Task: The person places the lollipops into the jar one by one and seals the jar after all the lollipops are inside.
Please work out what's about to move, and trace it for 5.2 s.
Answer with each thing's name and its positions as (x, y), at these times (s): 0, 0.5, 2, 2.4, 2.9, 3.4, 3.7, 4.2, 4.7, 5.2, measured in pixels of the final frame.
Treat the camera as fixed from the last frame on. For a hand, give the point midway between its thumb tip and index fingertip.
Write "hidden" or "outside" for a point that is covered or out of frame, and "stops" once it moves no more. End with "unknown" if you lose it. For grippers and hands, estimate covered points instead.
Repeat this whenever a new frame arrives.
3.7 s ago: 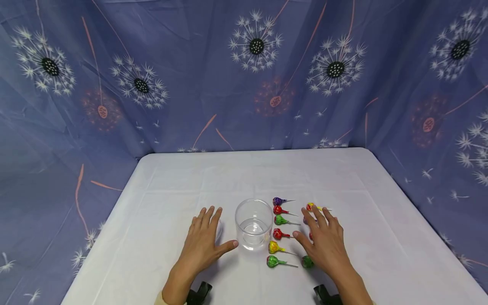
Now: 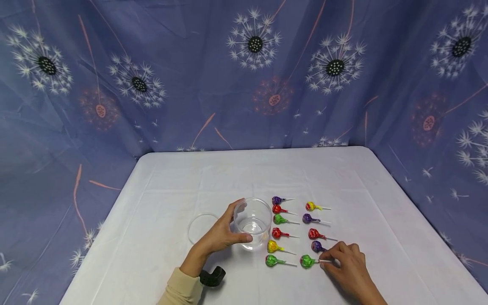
green lollipop: (307, 261) (306, 261) (293, 225) (273, 214) (258, 216) (251, 220) (252, 223) (253, 224) (254, 230) (254, 230)
right hand: (326, 264) (325, 263) (311, 223) (292, 211) (273, 211) (262, 214) (259, 215) (257, 218) (257, 216) (275, 213)

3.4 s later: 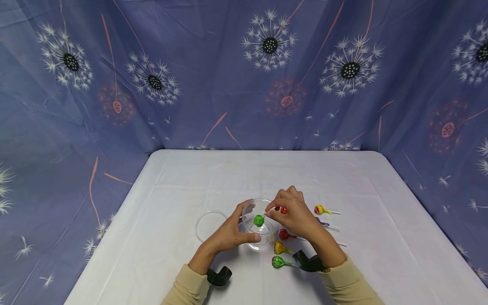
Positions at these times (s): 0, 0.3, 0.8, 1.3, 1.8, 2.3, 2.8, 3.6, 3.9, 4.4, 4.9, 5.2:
green lollipop: (259, 220) (260, 223) (261, 224) (261, 230) stops
right hand: (271, 214) (267, 216) (265, 218) (266, 216) (284, 214) (313, 225) (336, 247) (343, 261) (344, 262) (345, 262) (344, 259) (342, 252)

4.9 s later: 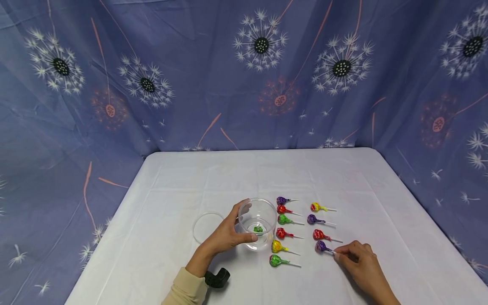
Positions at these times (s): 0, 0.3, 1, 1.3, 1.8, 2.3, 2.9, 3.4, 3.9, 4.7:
purple lollipop: (321, 247) (318, 239) (293, 216) (283, 208) (268, 207) (260, 210) (256, 217) (256, 219) (252, 227) (252, 227)
right hand: (341, 255) (339, 248) (313, 220) (304, 212) (287, 209) (276, 206) (265, 211) (260, 215) (263, 213) (290, 210)

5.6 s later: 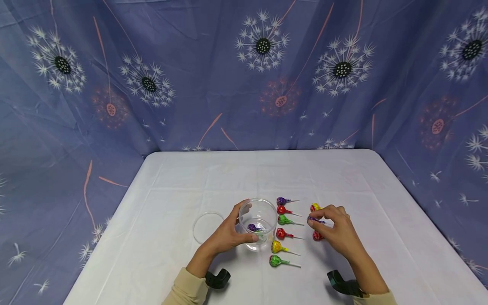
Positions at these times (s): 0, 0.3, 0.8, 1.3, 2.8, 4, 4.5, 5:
red lollipop: (317, 236) (317, 236) (317, 236) (317, 236) (318, 235) (309, 218) (293, 207) (281, 202)
right hand: (314, 220) (319, 225) (328, 233) (333, 238) (339, 243) (329, 226) (314, 214) (302, 208)

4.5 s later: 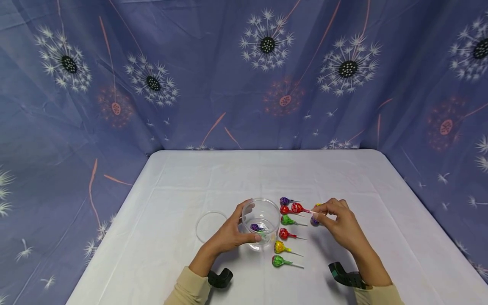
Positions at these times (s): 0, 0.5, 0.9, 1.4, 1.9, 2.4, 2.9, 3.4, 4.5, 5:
red lollipop: (297, 208) (284, 203) (275, 204) (268, 209) (266, 215) (262, 222) stops
right hand: (318, 215) (306, 209) (296, 208) (287, 208) (276, 209) (267, 211) (275, 209) (289, 207) (322, 214) (333, 218)

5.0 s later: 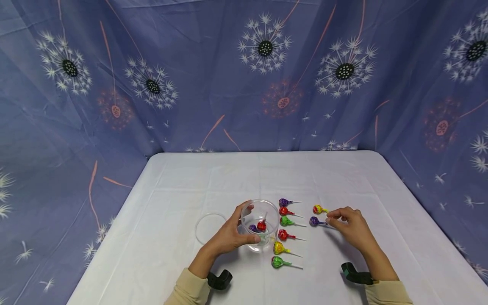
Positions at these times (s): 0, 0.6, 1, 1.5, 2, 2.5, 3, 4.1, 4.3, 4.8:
purple lollipop: (314, 222) (314, 222) (314, 221) (314, 221) (314, 221) (310, 213) (303, 206) (276, 202) (271, 203) (263, 210)
right hand: (332, 219) (334, 225) (335, 226) (336, 227) (336, 225) (332, 215) (325, 206) (298, 199) (291, 199) (278, 203)

